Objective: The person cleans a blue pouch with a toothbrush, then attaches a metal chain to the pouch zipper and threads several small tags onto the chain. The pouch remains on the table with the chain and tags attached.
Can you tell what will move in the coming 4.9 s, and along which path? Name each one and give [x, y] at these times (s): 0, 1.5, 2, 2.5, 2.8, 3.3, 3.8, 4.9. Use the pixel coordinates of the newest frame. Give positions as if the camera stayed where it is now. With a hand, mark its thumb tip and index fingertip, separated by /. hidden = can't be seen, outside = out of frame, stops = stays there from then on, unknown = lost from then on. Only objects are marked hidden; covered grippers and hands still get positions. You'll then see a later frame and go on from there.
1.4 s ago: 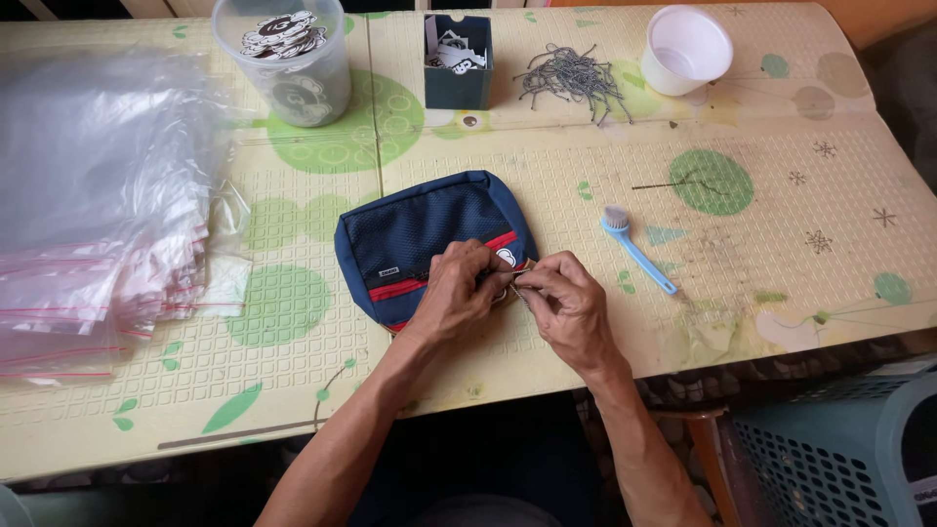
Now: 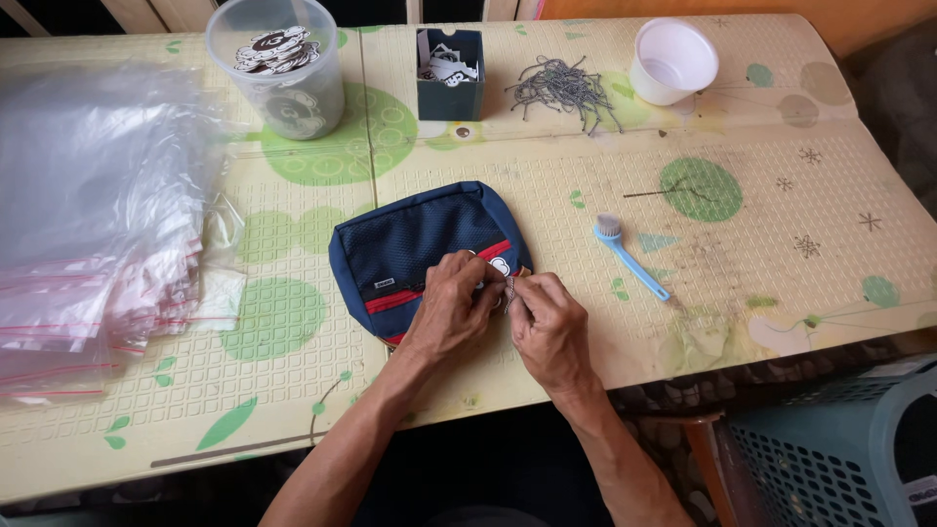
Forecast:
left hand: [501, 291]/[500, 285] [498, 287]/[497, 272] [493, 289]/[502, 279] [497, 287]/[501, 277] [478, 289]/[487, 265] [484, 303]/[490, 282] [498, 299]/[492, 273] [496, 300]/[500, 300]

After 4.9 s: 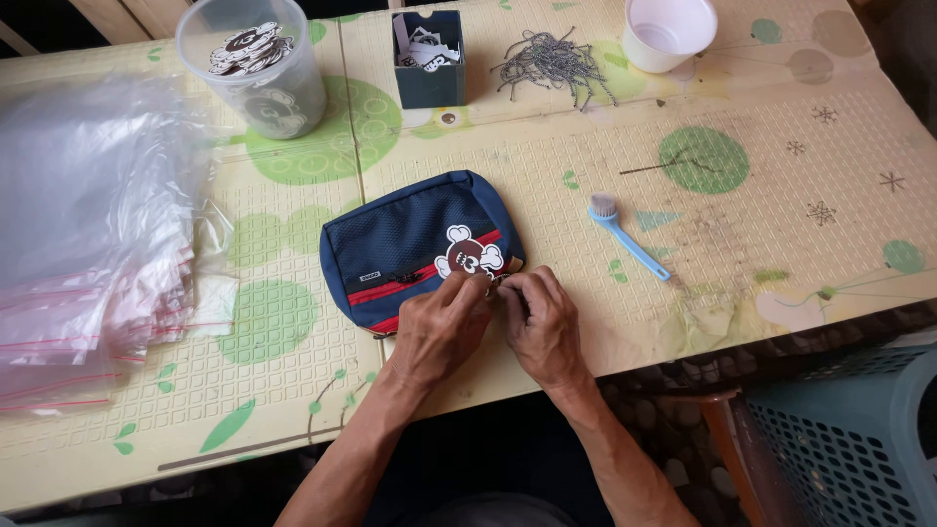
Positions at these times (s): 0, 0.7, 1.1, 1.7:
left hand: [480, 292]/[484, 292] [487, 284]/[469, 250] [477, 289]/[473, 260] [470, 284]/[468, 267]

